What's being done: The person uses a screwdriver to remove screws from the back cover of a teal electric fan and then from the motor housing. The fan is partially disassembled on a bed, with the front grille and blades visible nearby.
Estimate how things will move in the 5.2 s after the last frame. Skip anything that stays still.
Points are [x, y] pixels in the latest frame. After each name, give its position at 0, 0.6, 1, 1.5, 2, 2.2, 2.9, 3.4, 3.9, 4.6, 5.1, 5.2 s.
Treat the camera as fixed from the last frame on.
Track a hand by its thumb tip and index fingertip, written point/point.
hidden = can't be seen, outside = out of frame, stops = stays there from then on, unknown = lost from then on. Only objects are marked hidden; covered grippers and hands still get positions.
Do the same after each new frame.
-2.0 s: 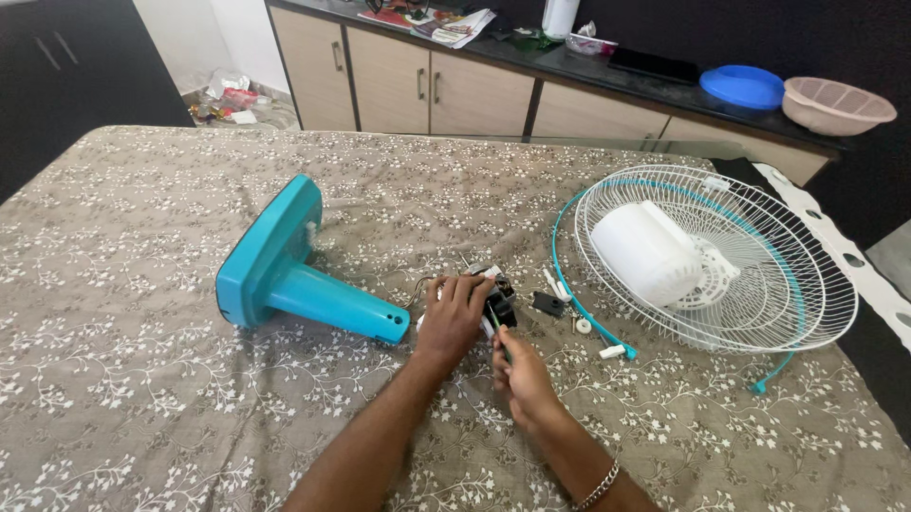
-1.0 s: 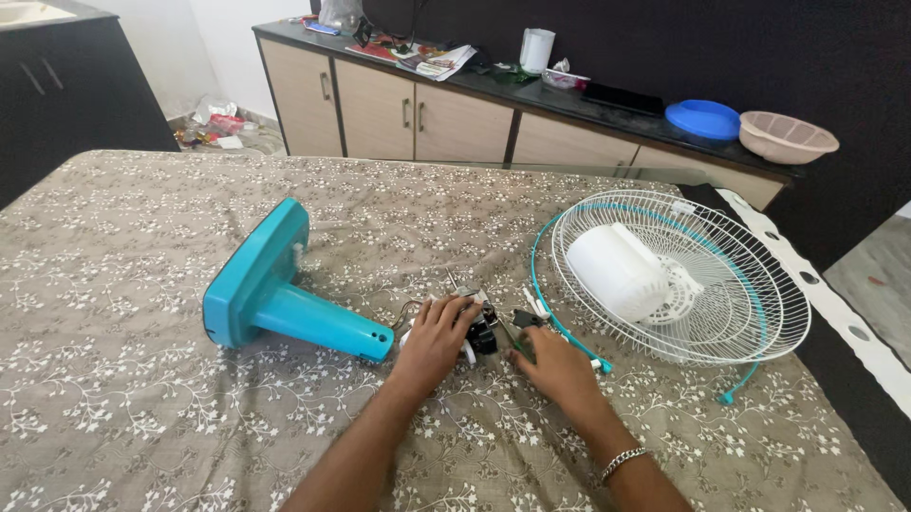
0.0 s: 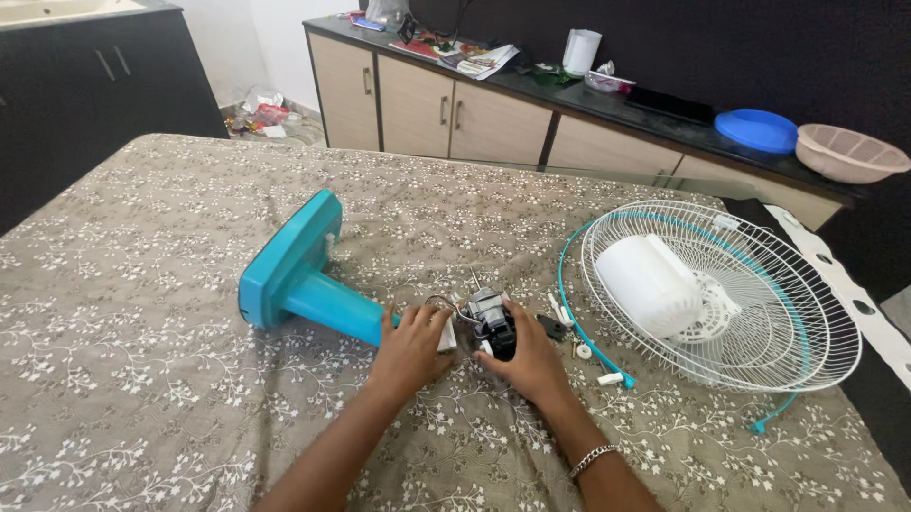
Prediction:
metal fan motor with black gearbox: [491, 320] [493, 318] [495, 311] [490, 313] [483, 311] [485, 305] [489, 289] [479, 298] [480, 304] [485, 306] [486, 303] [489, 299]
white plastic neck bracket: [446, 336] [453, 337] [458, 344] [467, 359] [465, 359] [457, 348] [449, 314] [443, 327] [440, 335] [444, 328] [436, 338] [423, 343]
left hand: [454, 359]/[448, 308] [461, 351]/[441, 306] [467, 372]/[449, 312] [456, 364]/[443, 321] [434, 337]/[429, 319] [432, 339]/[424, 322] [470, 331]/[469, 321] [473, 336]/[476, 332] [474, 329]/[480, 335] [493, 342]/[490, 338] [499, 358]/[497, 332] [492, 343]/[491, 314]
right hand: [477, 357]/[509, 299] [491, 364]/[514, 308] [501, 355]/[506, 314] [494, 345]/[519, 294] [477, 342]/[480, 283] [477, 335]/[491, 279] [470, 311]/[498, 267] [464, 318]/[493, 279] [491, 319]/[510, 313] [506, 345]/[506, 313] [514, 330]/[511, 316] [512, 328]/[511, 316]

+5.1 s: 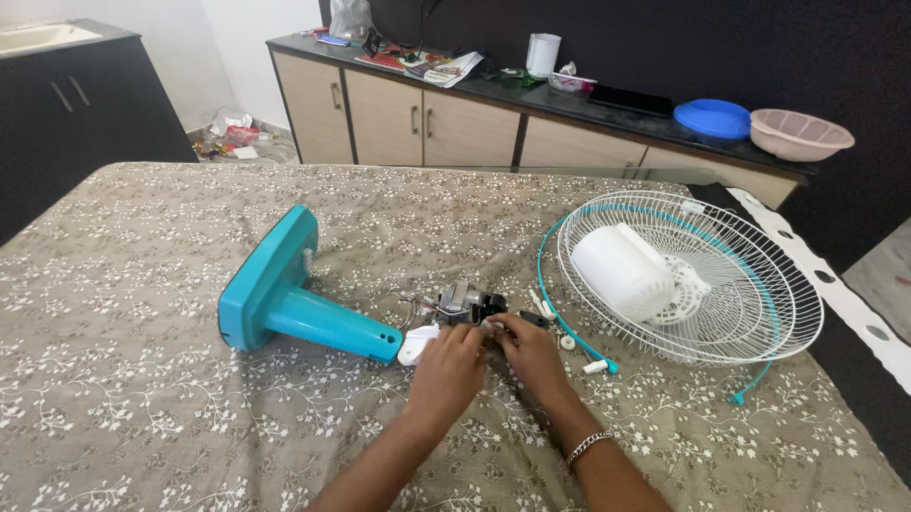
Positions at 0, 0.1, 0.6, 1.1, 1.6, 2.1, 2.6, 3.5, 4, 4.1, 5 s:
left hand: [484, 359]/[479, 333] [475, 345]/[472, 316] [472, 337]/[473, 326] [479, 329]/[484, 323] [475, 330]/[488, 325] [471, 326]/[482, 321] [471, 328]/[483, 320] [475, 330]/[482, 323] [482, 331]/[482, 325] [480, 330]/[481, 326] [486, 329]/[494, 289]
right hand: [496, 330]/[492, 317] [494, 328]/[492, 317] [497, 329]/[502, 315] [499, 324]/[501, 316] [500, 323]/[505, 319] [501, 322]/[500, 314] [500, 331]/[496, 303] [497, 337]/[514, 332] [503, 330]/[501, 309] [503, 329]/[502, 306] [509, 327]/[511, 312]

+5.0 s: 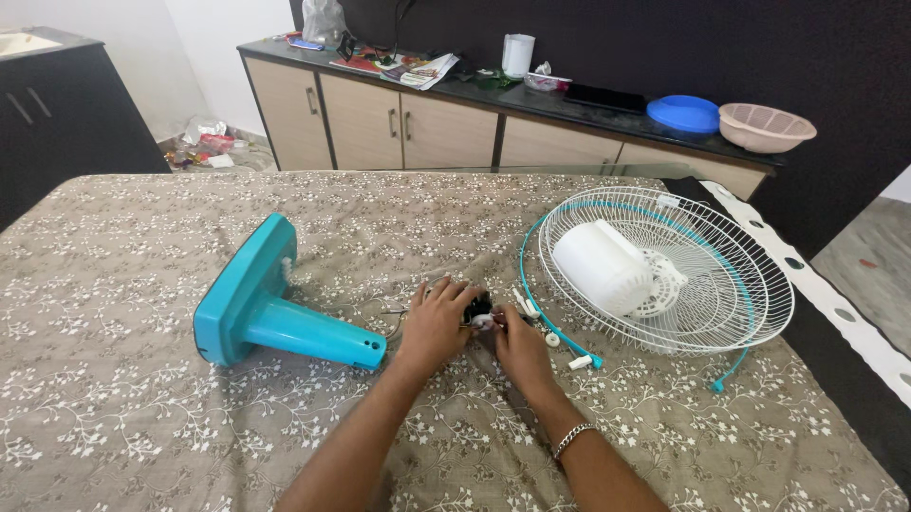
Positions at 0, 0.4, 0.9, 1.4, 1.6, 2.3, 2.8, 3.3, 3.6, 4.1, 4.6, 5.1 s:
left hand: [472, 329]/[479, 288] [469, 330]/[483, 289] [470, 329]/[484, 288] [470, 331]/[484, 284] [471, 331]/[483, 282] [470, 332]/[485, 292] [465, 336]/[483, 296] [470, 337]/[489, 309] stops
right hand: [495, 325]/[497, 311] [494, 324]/[486, 306] [496, 325]/[483, 308] [494, 321]/[484, 302] [495, 322]/[486, 304] [494, 322]/[496, 306] [492, 318]/[497, 309] [493, 317]/[504, 311] [494, 315]/[501, 309] [495, 320]/[500, 315] [494, 320]/[498, 315] [534, 313]/[535, 315]

